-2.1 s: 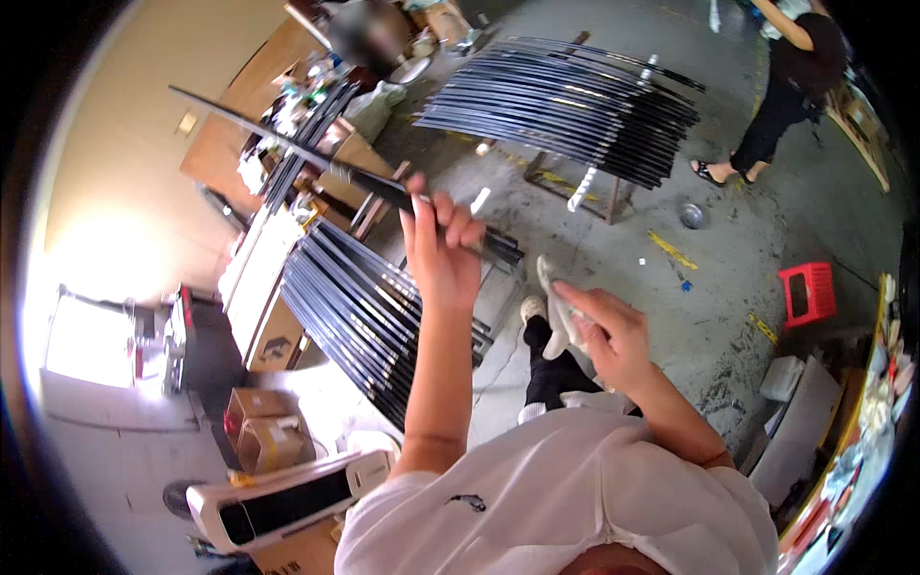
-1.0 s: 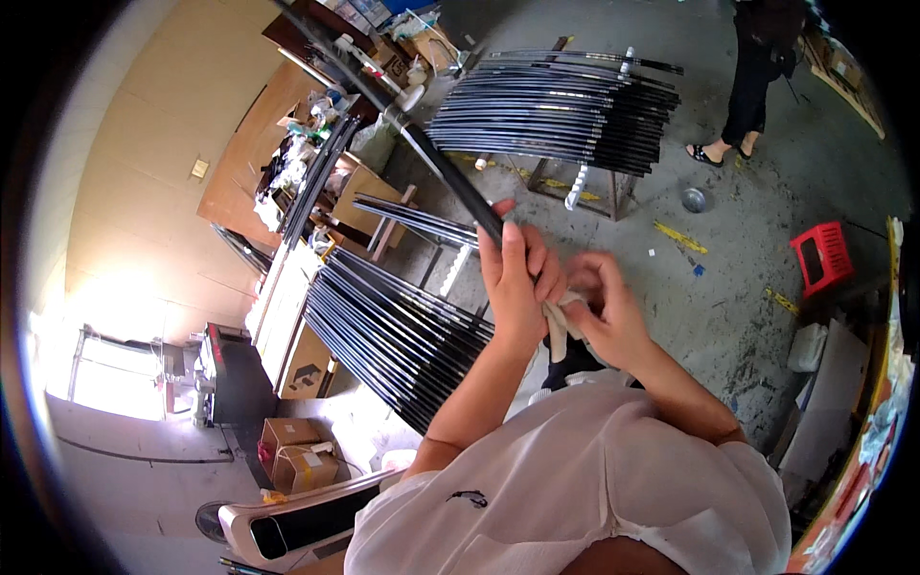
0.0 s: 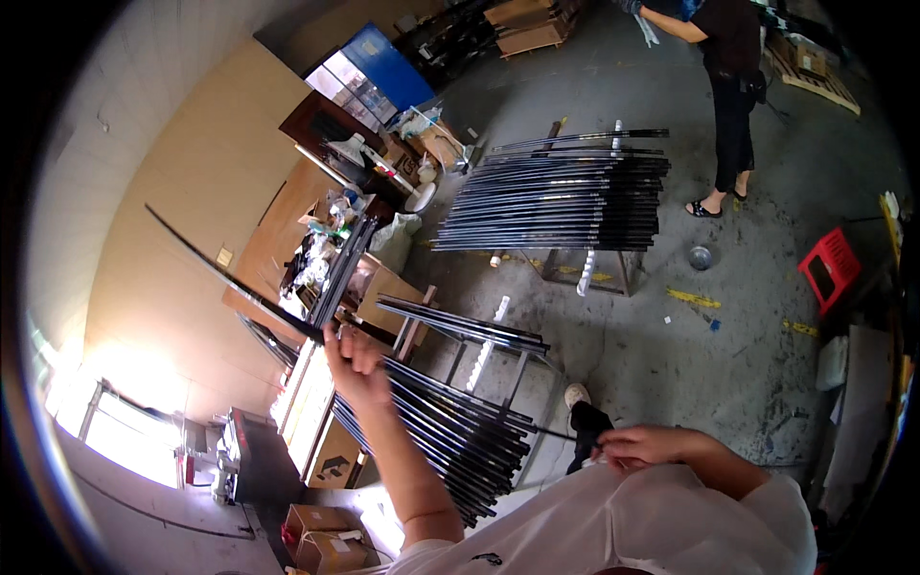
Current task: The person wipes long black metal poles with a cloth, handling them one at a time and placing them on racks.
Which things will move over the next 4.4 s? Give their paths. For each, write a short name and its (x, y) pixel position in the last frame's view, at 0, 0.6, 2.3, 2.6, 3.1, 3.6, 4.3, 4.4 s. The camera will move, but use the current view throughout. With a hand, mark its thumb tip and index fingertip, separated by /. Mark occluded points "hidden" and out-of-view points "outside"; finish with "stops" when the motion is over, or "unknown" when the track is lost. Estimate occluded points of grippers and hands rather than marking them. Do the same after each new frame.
long black pole with gold band: (280, 313) (375, 304) (333, 316) (327, 318) (355, 297) (419, 297) (347, 293) (355, 297)
thin rod with yellow tape: (553, 433) (542, 419) (622, 444) (623, 457) (584, 441) (562, 414) (579, 441) (578, 442)
left hand: (327, 336)/(331, 327) (403, 326)/(414, 333) (349, 322)/(358, 321) (340, 324)/(351, 332) (383, 322)/(395, 325) (459, 340)/(476, 344) (373, 318)/(387, 325) (386, 325)/(400, 332)
right hand: (604, 450)/(594, 458) (567, 440)/(557, 453) (659, 460)/(655, 461) (660, 472)/(656, 474) (614, 455)/(616, 473) (580, 424)/(577, 445) (614, 460)/(594, 467) (611, 460)/(590, 461)

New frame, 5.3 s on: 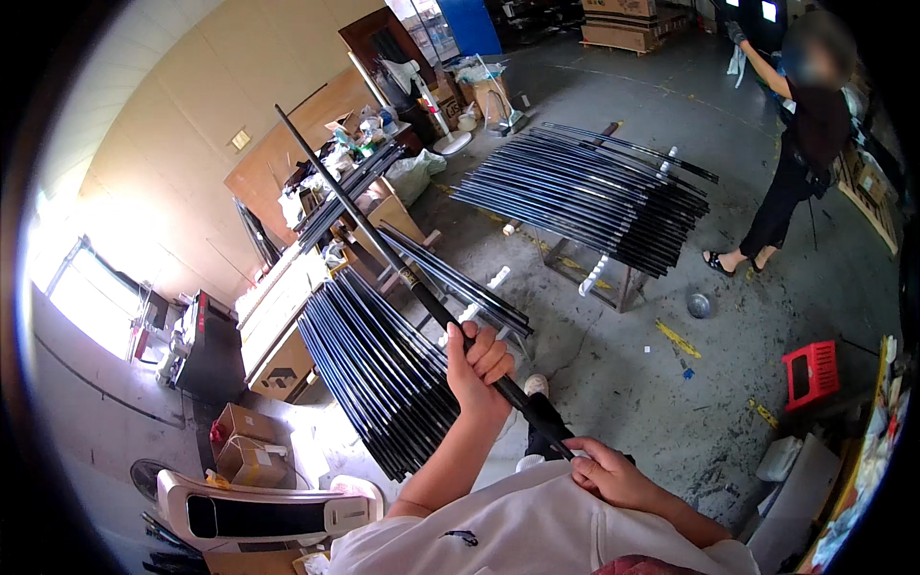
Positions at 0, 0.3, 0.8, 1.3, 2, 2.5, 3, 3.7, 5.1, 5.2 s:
long black pole with gold band: (402, 270) (403, 277) (418, 275) (436, 280) (446, 290) (478, 277) (527, 258) (476, 254) (430, 212) (441, 210)
white wiping cloth: hidden hidden hidden hidden hidden hidden hidden (282, 79) (526, 357) (530, 351)
thin rod with yellow tape: (558, 446) (555, 450) (559, 453) (561, 453) (560, 451) hidden hidden (336, 78) (591, 404) (609, 413)
left hand: (450, 326)/(470, 335) (451, 338)/(472, 345) (459, 333)/(479, 345) (470, 331)/(491, 342) (485, 345)/(506, 357) (548, 376)/(564, 388) (448, 209)/(462, 217) (293, 49)/(303, 46) (525, 306)/(527, 300) (521, 293)/(526, 288)
right hand: (575, 463)/(564, 451) (571, 465)/(556, 459) (574, 465)/(557, 459) (575, 463)/(559, 455) (570, 464)/(563, 444) (576, 451)/(574, 447) (638, 472)/(651, 480) (663, 517)/(671, 524) (605, 447)/(613, 428) (593, 421)/(604, 397)

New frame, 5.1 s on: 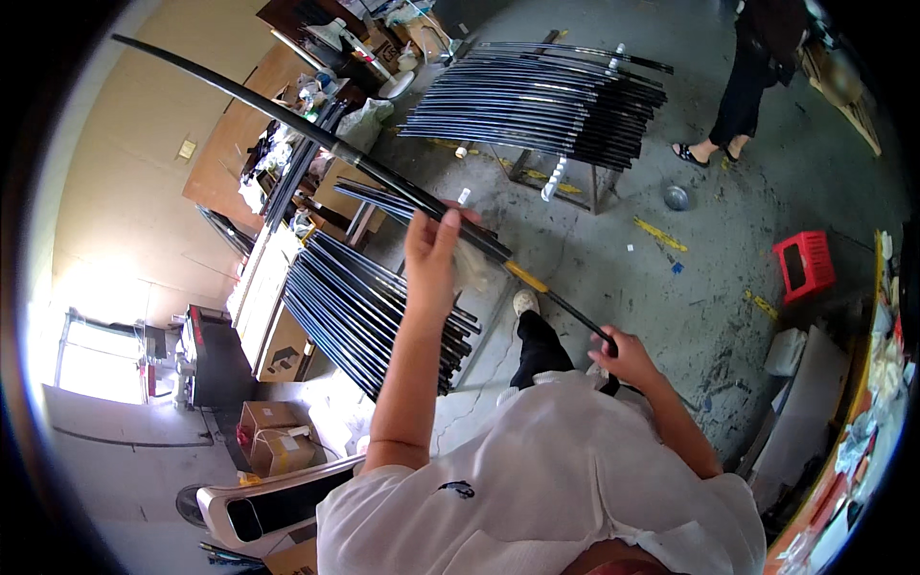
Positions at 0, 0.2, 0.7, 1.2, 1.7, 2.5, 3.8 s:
long black pole with gold band: (339, 148) (343, 142) (260, 128) (178, 260) (344, 300) (355, 298) (410, 227)
white wiping cloth: (471, 266) (474, 259) (319, 196) (256, 282) (449, 374) (455, 370) (509, 280)
thin rod with yellow tape: (568, 308) (583, 313) (538, 297) (597, 272) (635, 220) (629, 209) (691, 204)
left hand: (456, 214)/(460, 208) (447, 201)/(455, 196) (269, 142)/(290, 133) (228, 255)/(239, 260) (428, 346)/(423, 355) (437, 358)/(433, 359) (491, 263)/(485, 273)
right hand: (591, 351)/(597, 330) (568, 324)/(575, 297) (565, 329)/(573, 332) (616, 316)/(627, 330) (617, 296)/(629, 315) (626, 308)/(640, 321) (630, 339)/(639, 349)

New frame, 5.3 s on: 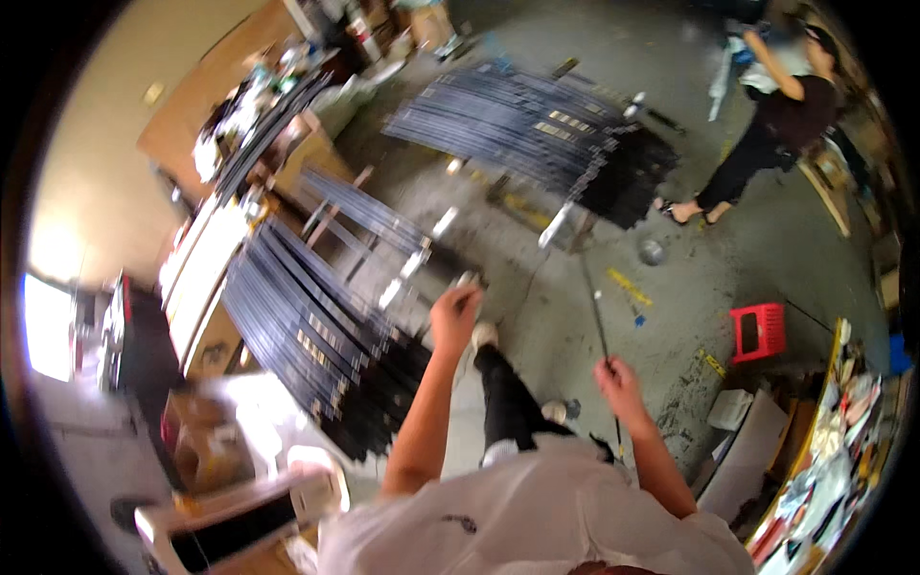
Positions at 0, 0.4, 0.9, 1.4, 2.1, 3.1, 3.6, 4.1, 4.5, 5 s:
long black pole with gold band: (395, 241) (395, 241) (395, 241) (391, 249) (364, 271) (357, 296) stops
white wiping cloth: (469, 282) (589, 384) (584, 401) (587, 407) (587, 395) (584, 396) (584, 385) (577, 383) (571, 375) (572, 374)
thin rod with yellow tape: (599, 331) (632, 323) (627, 351) (642, 373) (678, 317) (661, 316) (671, 316) (666, 312) (656, 303) (656, 300)
left hand: (475, 295)/(473, 292) (590, 393)/(608, 373) (553, 377)/(555, 365) (472, 310)/(458, 317) (444, 329)/(437, 331) (420, 335)/(415, 332) (406, 302)/(400, 301) (406, 303)/(395, 295) (404, 310)/(398, 299) (396, 302)/(391, 294)
right hand: (599, 368)/(598, 373) (616, 366)/(611, 354) (603, 384)/(604, 388) (600, 389)/(605, 394) (604, 377)/(606, 381) (599, 376)/(602, 380) (601, 368)/(603, 371) (593, 366)/(596, 370) (587, 358)/(589, 361) (589, 358)/(590, 360)

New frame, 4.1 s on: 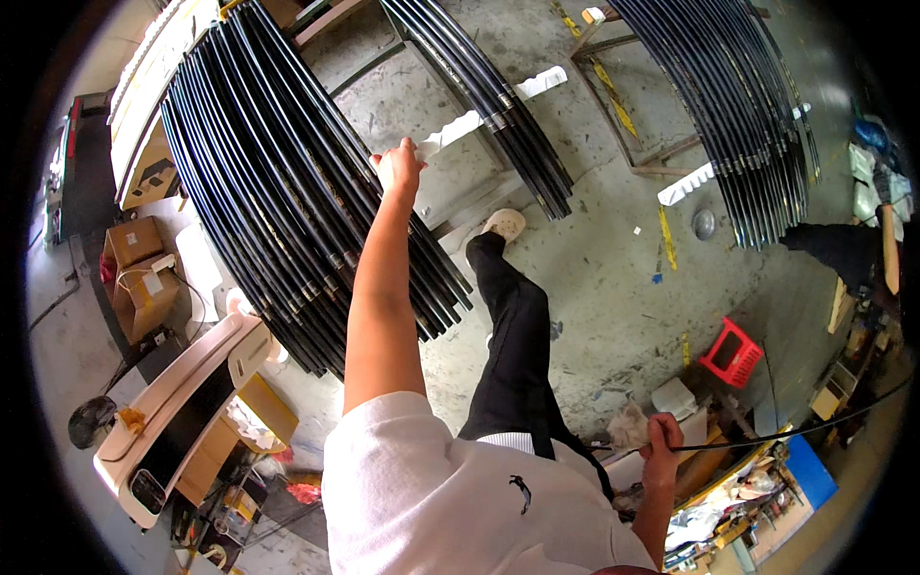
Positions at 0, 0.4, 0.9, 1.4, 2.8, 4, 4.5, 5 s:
white wiping cloth: (628, 427) (629, 421) (630, 417) (627, 404) (677, 487) (707, 504) (703, 499) (753, 499)
thin rod with yellow tape: (747, 441) (750, 434) (751, 429) hidden (780, 471) (737, 483) (750, 491) (753, 504)
left hand: (423, 166)/(410, 149) (415, 172)/(411, 150) (408, 161)/(405, 148) (512, 229)/(510, 216) (668, 463)/(659, 459) (700, 530)/(728, 494) (694, 494)/(705, 481) (745, 498)/(806, 478)
right hand: (653, 422)/(654, 427) (655, 414)/(656, 421) (656, 413)/(656, 417) (647, 399)/(644, 403) (710, 504)/(708, 493) (717, 504)/(714, 482) (720, 505)/(726, 492) (729, 521)/(703, 523)

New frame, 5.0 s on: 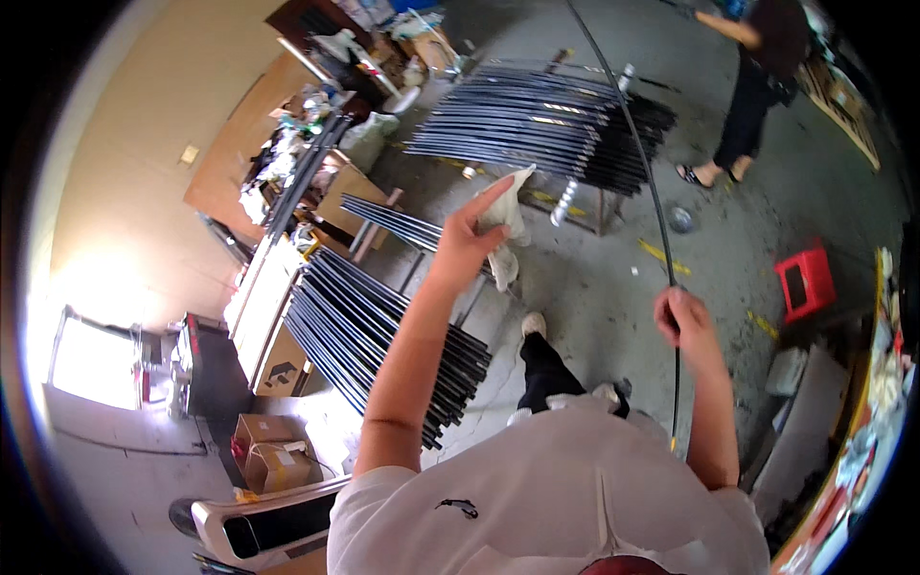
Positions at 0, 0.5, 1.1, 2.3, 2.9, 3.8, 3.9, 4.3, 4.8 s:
white wiping cloth: (503, 223) (397, 79) (491, 74) (546, 123) (591, 266) (576, 263) (589, 267) (550, 224) (594, 233)
thin rod with yellow tape: (666, 252) (589, 249) (598, 241) (609, 274) (660, 387) hidden hidden hidden (620, 349)
left hand: (504, 230)/(510, 182) (393, 43)/(408, 8) (480, 48)/(533, 26) (494, 17)/(508, 15) (578, 199)/(585, 203) (533, 207)/(559, 215) (557, 224)/(579, 228) (571, 243)/(595, 243) (500, 275)/(505, 277)
right hand: (674, 289)/(661, 321) (618, 314)/(615, 342) (628, 302)/(625, 332) (632, 345)/(629, 373) (620, 295)/(632, 217) (609, 323)/(627, 256) (604, 317)/(628, 247) (593, 295)/(586, 260) (606, 271)/(604, 249)

